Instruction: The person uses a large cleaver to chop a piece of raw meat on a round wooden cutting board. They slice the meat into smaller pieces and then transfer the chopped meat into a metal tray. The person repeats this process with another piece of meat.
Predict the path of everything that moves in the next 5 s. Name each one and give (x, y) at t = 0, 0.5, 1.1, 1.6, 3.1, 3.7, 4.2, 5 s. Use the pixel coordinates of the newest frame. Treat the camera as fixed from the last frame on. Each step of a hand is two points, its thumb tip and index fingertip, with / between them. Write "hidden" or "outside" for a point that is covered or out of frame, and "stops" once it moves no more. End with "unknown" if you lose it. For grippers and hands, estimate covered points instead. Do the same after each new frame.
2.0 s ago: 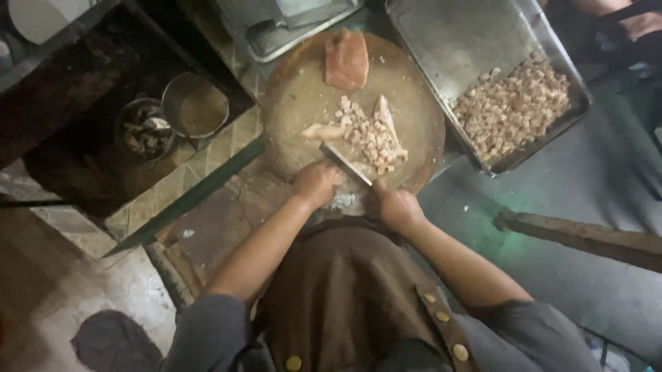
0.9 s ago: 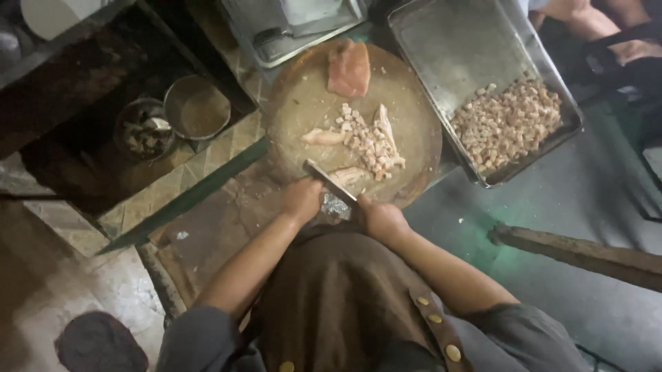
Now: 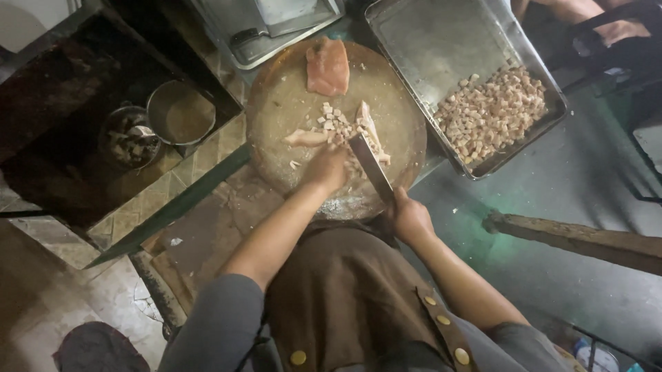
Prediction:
large steel cleaver: (372, 168) (359, 171) (346, 165) (353, 163) (334, 160) (355, 169) (335, 154) (342, 148)
pale raw meat strip: (349, 163) (345, 169) (330, 166) (329, 163) hidden hidden hidden hidden
pale pink raw meat strip: (306, 137) (306, 137) (306, 137) (306, 137) (306, 132) (310, 145) (320, 176) (327, 178)
left hand: (344, 172)/(344, 159) (340, 176)/(338, 179) (326, 175)/(325, 172) (325, 177)/(320, 175) (302, 131)/(304, 114) (307, 164)/(310, 156) (304, 164)/(305, 153) (325, 184)/(328, 172)
right hand: (388, 210)/(393, 198) (380, 212)/(383, 196) (373, 201)/(371, 185) (382, 204)/(380, 189) (361, 197)/(362, 187) (374, 208)/(376, 190) (360, 199)/(361, 184) (364, 195)/(366, 178)

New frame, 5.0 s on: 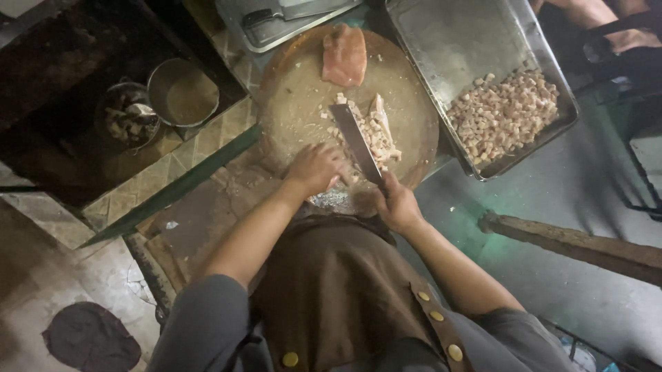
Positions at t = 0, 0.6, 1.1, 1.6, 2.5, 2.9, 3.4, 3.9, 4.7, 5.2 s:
large steel cleaver: (358, 144) (355, 146) (337, 151) (326, 155) (305, 172) (335, 146) (382, 164) (390, 169) (356, 148) (348, 139)
pale pink raw meat strip: (339, 173) (340, 178) (334, 179) (332, 186) hidden hidden hidden hidden hidden hidden
tapered fatty meat strip: (380, 114) (380, 114) (380, 114) (380, 114) (380, 114) (380, 114) (380, 114) (395, 110) (342, 149) (329, 151)
left hand: (338, 179)/(342, 166) (335, 185)/(325, 177) (336, 184)/(330, 181) (329, 187)/(325, 185) (303, 189)/(305, 195) (320, 180)/(320, 184) (358, 99)/(358, 93) (405, 107)/(398, 107) (353, 155)/(348, 150) (330, 182)/(330, 168)
right hand: (377, 193)/(380, 176) (369, 196)/(374, 188) (355, 199)/(360, 184) (348, 196)/(351, 180) (337, 205)/(342, 197) (359, 188)/(362, 173) (413, 199)/(413, 190) (419, 188)/(409, 174) (382, 183)/(384, 170) (377, 181)/(378, 166)

